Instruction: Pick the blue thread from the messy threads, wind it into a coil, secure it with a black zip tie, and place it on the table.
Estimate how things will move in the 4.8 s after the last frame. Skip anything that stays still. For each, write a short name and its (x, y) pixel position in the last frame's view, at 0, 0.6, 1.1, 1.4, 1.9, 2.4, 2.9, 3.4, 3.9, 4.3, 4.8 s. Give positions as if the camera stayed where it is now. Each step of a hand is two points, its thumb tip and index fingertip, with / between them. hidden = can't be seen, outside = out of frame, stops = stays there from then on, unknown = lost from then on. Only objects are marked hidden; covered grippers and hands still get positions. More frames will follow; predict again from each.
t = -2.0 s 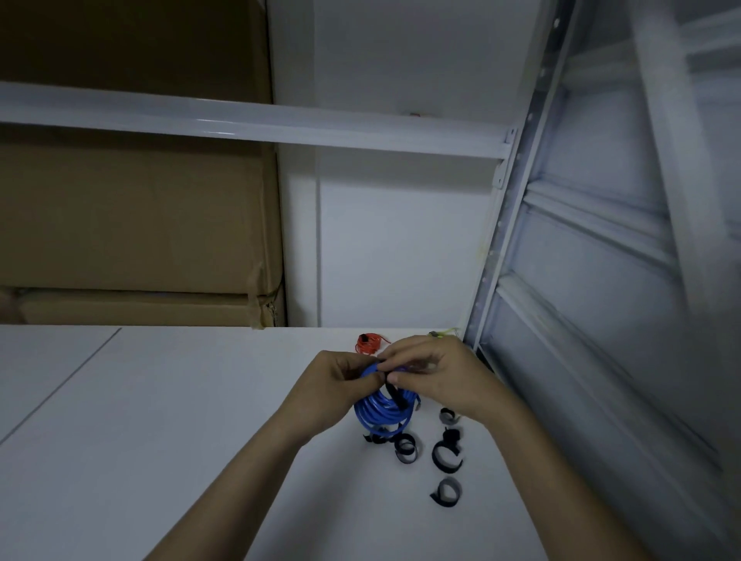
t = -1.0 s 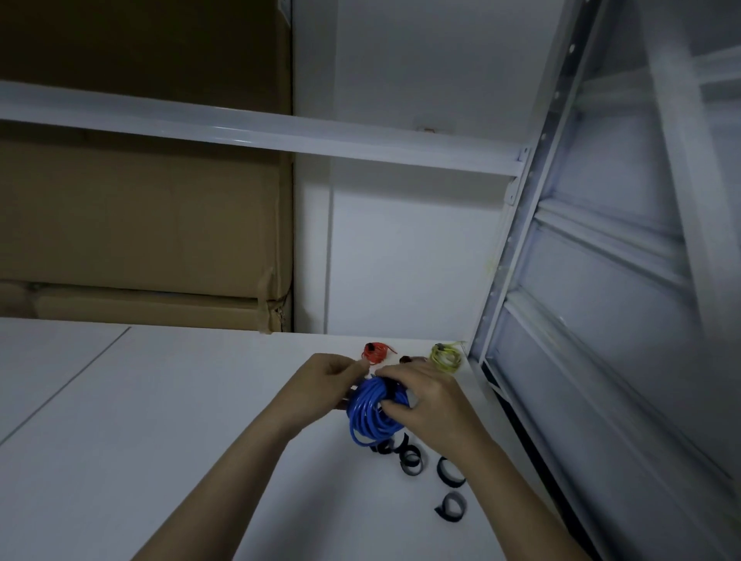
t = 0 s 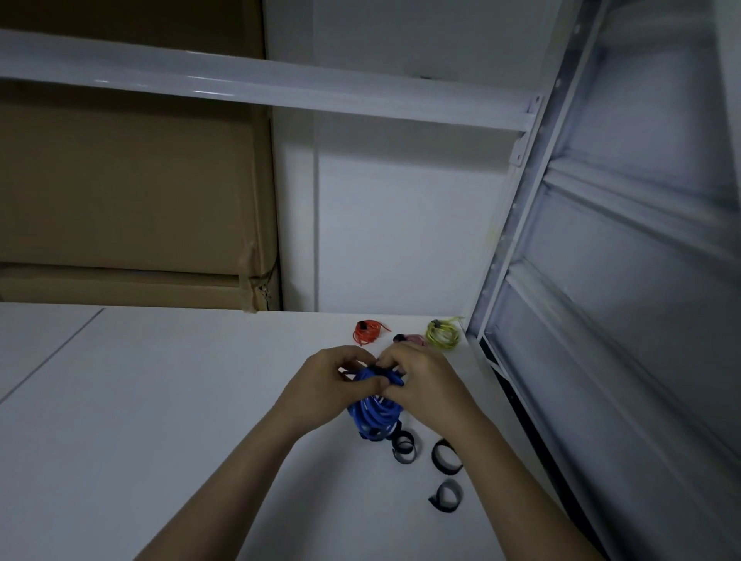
coiled blue thread bundle: (375, 405) (362, 348) (351, 359) (357, 355) (382, 352) (409, 362) (405, 364) (405, 364) hidden hidden hidden
pink thread coil: (411, 342) (410, 347) (409, 350) (413, 354) (432, 363) (436, 358) (432, 363) (426, 391) hidden hidden hidden
orange thread coil: (367, 332) (367, 332) (367, 332) (367, 332) (379, 325) (395, 332) stops
left hand: (387, 379)/(382, 367) (356, 328)/(367, 334) (348, 337)/(338, 328) (371, 365)/(344, 328) (377, 344)/(381, 323) (407, 356)/(399, 341) (353, 339)/(344, 326) outside unknown
right hand: (377, 382)/(377, 369) (386, 336)/(375, 329) (406, 360)/(408, 359) (410, 348)/(417, 329) (440, 357)/(428, 343) (440, 351)/(436, 335) (440, 354)/(435, 335) (93, 346)/(87, 323) outside outside outside

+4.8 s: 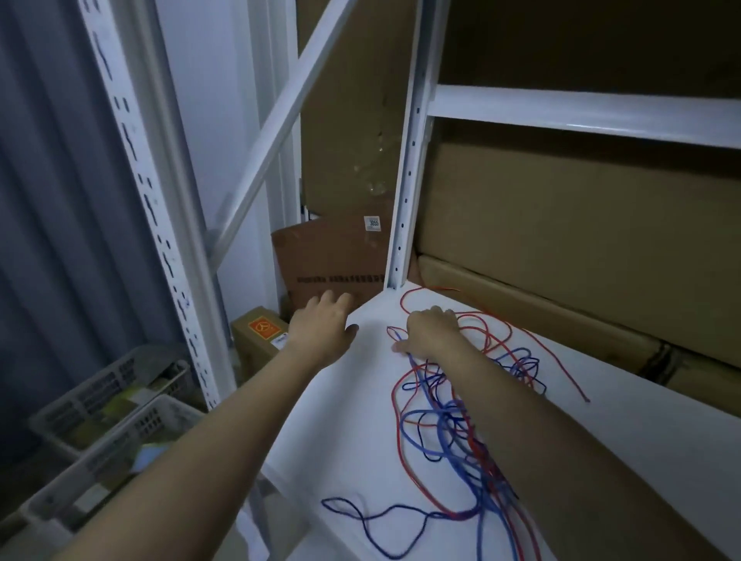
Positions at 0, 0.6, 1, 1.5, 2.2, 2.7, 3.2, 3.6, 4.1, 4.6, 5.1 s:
long blue thread: (454, 428) (483, 413) (523, 342) (614, 228) (486, 383) (454, 386) (436, 361) (452, 380) (471, 382) (453, 368) (467, 382)
tangle of red and navy threads: (463, 411) (459, 421) (471, 400) (479, 372) (482, 410) stops
left hand: (356, 319)/(346, 299) (417, 251)/(416, 267) (451, 164)/(452, 180) (536, 5)/outside (463, 207)/(469, 214) (404, 305)/(407, 315) (370, 328)/(394, 338) (375, 292)/(396, 298) (395, 305)/(408, 306) (404, 348)/(404, 379) (433, 332)/(441, 385)
right hand: (392, 345)/(414, 338) (434, 324)/(435, 339) (547, 253)/(528, 270) outside (460, 300)/(448, 303) (431, 350)/(424, 353) (416, 307)/(412, 304) (382, 331)/(372, 328) (393, 373)/(380, 379) (460, 350)/(443, 356) (436, 391)/(435, 401)

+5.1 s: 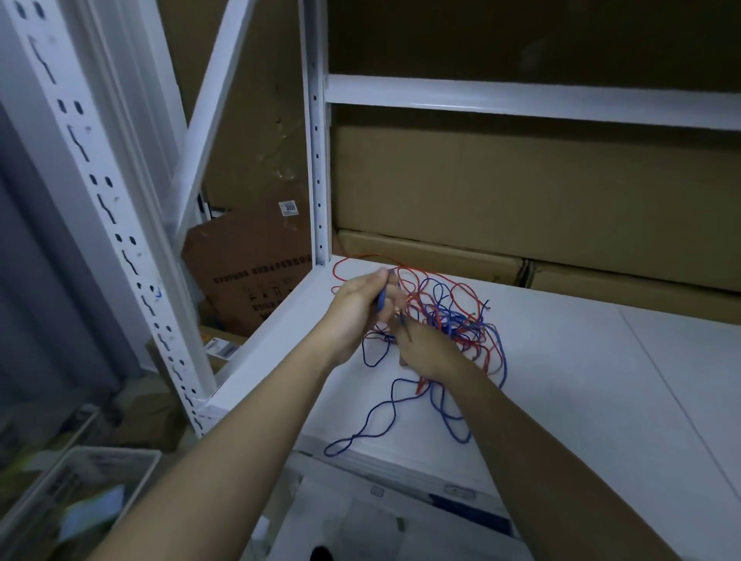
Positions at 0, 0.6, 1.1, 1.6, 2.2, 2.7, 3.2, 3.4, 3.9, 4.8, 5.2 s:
long blue thread: (408, 315) (395, 321) (410, 317) (427, 284) (416, 289) (428, 248) (423, 251) (436, 207) (426, 162) (357, 246) (392, 321)
tangle of red and navy threads: (431, 330) (431, 330) (414, 333) (423, 320) (411, 326) (404, 312) (408, 310) (409, 307) (400, 294) (436, 328) (436, 328)
left hand: (385, 270)/(401, 302) (376, 314)/(369, 314) (377, 297)/(374, 317) (379, 255)/(380, 274) (388, 247)/(388, 266) (408, 177)/(420, 191) (397, 158)/(409, 169) (386, 154)/(400, 166) (389, 129)/(402, 151) (344, 195)/(361, 211) (381, 304)/(373, 323)
right hand: (389, 323)/(389, 333) (403, 327)/(396, 322) (415, 339)/(421, 319) (461, 303)/(456, 297) (464, 302)/(450, 275) (445, 264)/(436, 259) (416, 245)/(407, 258) (468, 172)/(452, 186) (467, 104)/(453, 115) (364, 278)/(364, 285) (403, 325)/(394, 324)

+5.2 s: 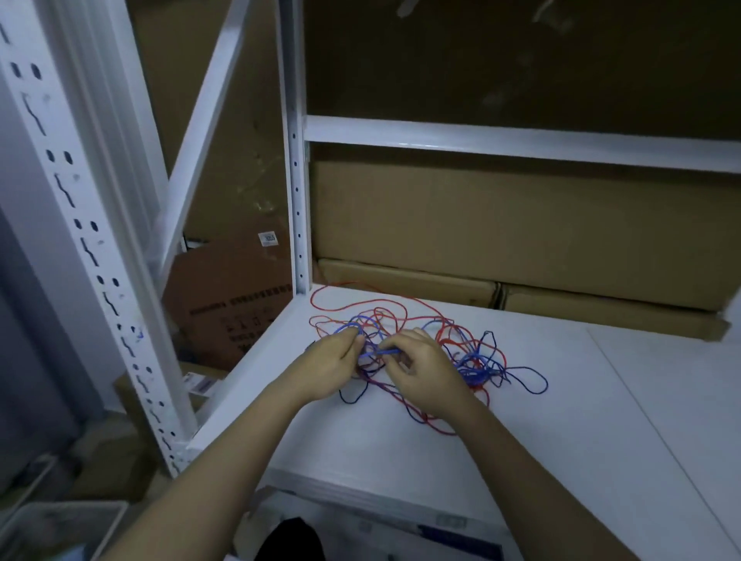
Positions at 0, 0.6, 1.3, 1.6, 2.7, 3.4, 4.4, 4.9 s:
long blue thread: (376, 350) (371, 377) (396, 387) (385, 389) (419, 245) (403, 294) (392, 299) (401, 268)
tangle of red and navy threads: (423, 359) (421, 367) (419, 369) (406, 364) (398, 335) (402, 358) (401, 364) (405, 355)
left hand: (364, 334)/(357, 353) (342, 347)/(359, 364) (385, 384)/(374, 386) (388, 421)/(365, 415) (372, 228)/(358, 246) (387, 269)/(370, 279) (371, 286)/(356, 292) (367, 251)/(356, 265)
right hand: (386, 353)/(378, 353) (402, 401)/(394, 390) (422, 418)/(409, 395) (418, 417)/(405, 376) (493, 263)/(489, 254) (441, 301)/(445, 306) (434, 317)/(431, 310) (470, 313)/(457, 275)

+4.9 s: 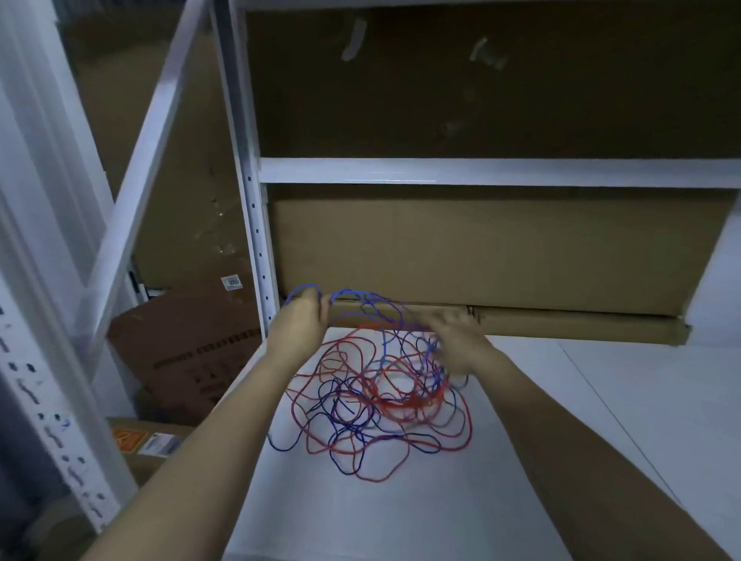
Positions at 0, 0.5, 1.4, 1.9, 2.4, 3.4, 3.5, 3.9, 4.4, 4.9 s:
long blue thread: (365, 307) (363, 308) (370, 291) (381, 299) (364, 324) (393, 318) (391, 326) (365, 334) (369, 333) (374, 338)
left hand: (327, 293)/(316, 309) (351, 305)/(338, 321) (339, 287)/(325, 300) (344, 282)/(331, 293) (338, 302)/(328, 315) (304, 316)/(297, 336) (311, 315)/(303, 332) (326, 309)/(319, 331) (323, 298)/(328, 321) (294, 313)/(306, 330)
right hand: (440, 346)/(423, 307) (382, 305)/(377, 301) (387, 294)/(407, 282) (422, 289)/(416, 322) (433, 333)/(394, 300) (447, 298)/(455, 307) (440, 302)/(482, 304) (407, 322)/(412, 292) (387, 343)/(385, 341) (437, 340)/(434, 341)

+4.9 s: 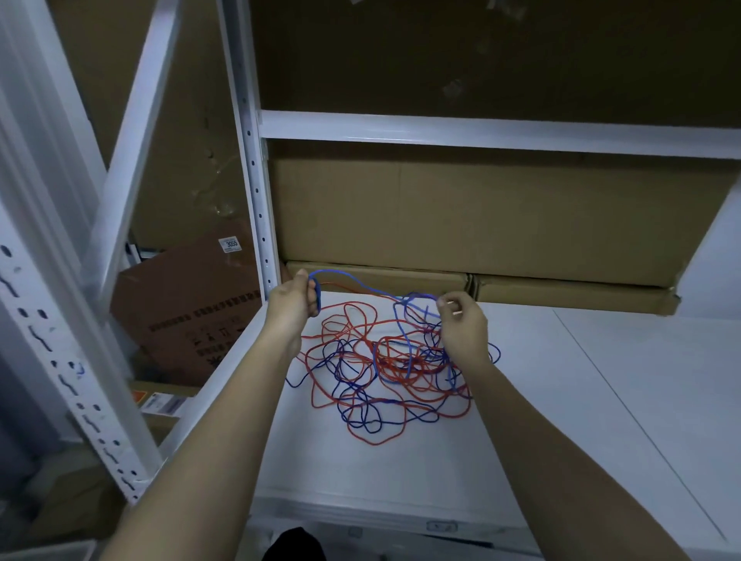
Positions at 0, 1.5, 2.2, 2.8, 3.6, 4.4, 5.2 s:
long blue thread: (382, 297) (366, 288) (380, 355) (397, 251) (398, 235) (417, 183) (304, 241)
left hand: (303, 271)/(316, 287) (372, 275)/(366, 287) (367, 361)/(348, 380) (292, 236)/(290, 252) (353, 203)/(358, 230) (318, 202)/(335, 232) (271, 209)/(284, 222)
right hand: (444, 301)/(440, 302) (388, 322)/(373, 323) (395, 325)/(397, 323) (508, 268)/(510, 278) (399, 269)/(395, 282) (459, 174)/(447, 124) (410, 312)/(379, 295)

